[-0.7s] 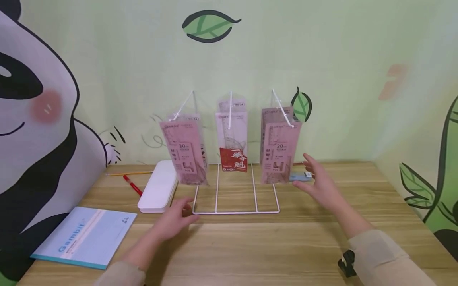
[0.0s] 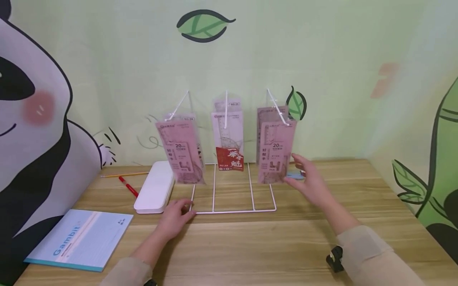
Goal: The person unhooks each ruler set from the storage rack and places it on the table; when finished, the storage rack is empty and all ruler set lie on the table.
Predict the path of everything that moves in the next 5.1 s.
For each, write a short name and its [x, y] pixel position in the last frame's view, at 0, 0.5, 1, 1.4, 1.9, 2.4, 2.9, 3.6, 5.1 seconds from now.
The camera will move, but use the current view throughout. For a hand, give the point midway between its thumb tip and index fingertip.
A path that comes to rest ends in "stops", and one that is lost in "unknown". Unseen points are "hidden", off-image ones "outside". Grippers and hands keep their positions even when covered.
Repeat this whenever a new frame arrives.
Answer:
pink ruler set: [276, 152] [274, 152] [283, 155] [296, 157] [307, 161] [313, 162] [331, 160] [332, 180] [330, 193]
right hand: [281, 164] [273, 161] [281, 157] [295, 154] [300, 157] [307, 159] [327, 153] [326, 171] [316, 174]

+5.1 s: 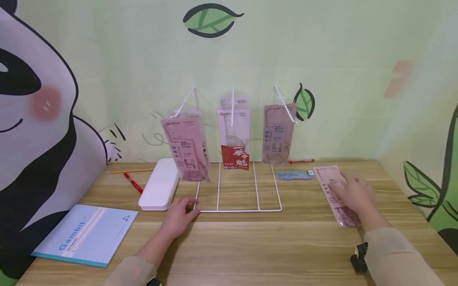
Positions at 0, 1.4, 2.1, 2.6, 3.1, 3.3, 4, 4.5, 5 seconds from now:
pink ruler set: [338, 195] [345, 209] stops
grey ruler set: [278, 133] [277, 134] [290, 138] [296, 144] [302, 149] [306, 152] [314, 161] [317, 162] [321, 164]
right hand: [323, 175] [272, 146] [285, 143] [290, 142] [295, 145] [297, 146] [306, 155] [312, 157] [316, 158]

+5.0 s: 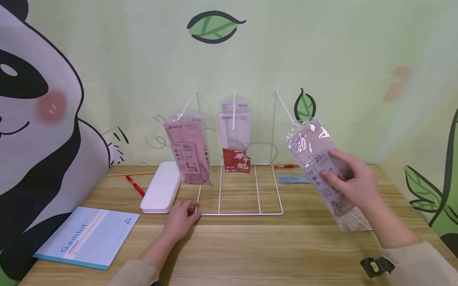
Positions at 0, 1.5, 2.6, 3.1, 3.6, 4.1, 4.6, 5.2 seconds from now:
grey ruler set: [321, 167] [376, 179] [378, 203] [378, 203] [378, 203] [382, 208] stops
right hand: [317, 161] [363, 164] [365, 187] [364, 189] [365, 186] [337, 170] [298, 164] [266, 168]

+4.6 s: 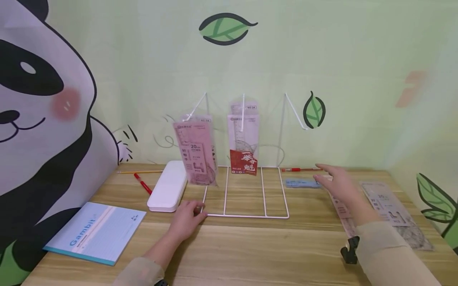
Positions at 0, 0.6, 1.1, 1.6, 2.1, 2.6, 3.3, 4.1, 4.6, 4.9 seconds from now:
red and white ruler set: [243, 145] [243, 145] [243, 145] [243, 145] [253, 146] [260, 147] [266, 150] [273, 158] [273, 164] [274, 164]
right hand: [305, 167] [272, 171] [246, 163] [240, 158] [254, 156] [263, 151] [269, 147] [275, 155] [276, 160] [277, 161]

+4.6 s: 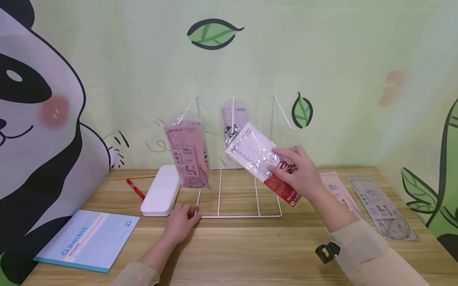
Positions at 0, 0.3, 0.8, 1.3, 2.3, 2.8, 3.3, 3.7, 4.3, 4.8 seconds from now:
red and white ruler set: [264, 164] [265, 164] [264, 164] [271, 171] [298, 193] [309, 203] [307, 212] [310, 219] [314, 229] [315, 229]
right hand: [267, 159] [268, 160] [268, 160] [274, 166] [288, 175] [296, 181] [295, 191] [296, 195] [301, 206] [303, 208]

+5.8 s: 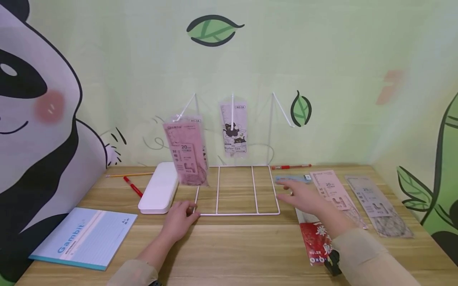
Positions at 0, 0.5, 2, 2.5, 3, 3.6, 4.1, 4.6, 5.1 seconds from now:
ruler set with black cat print: [234, 129] [234, 129] [234, 129] [234, 129] [234, 128] [242, 138] [244, 144] [247, 148] [249, 153]
right hand: [270, 185] [252, 171] [235, 140] [230, 139] [226, 139] [236, 139] [241, 138] [244, 141] [246, 146]

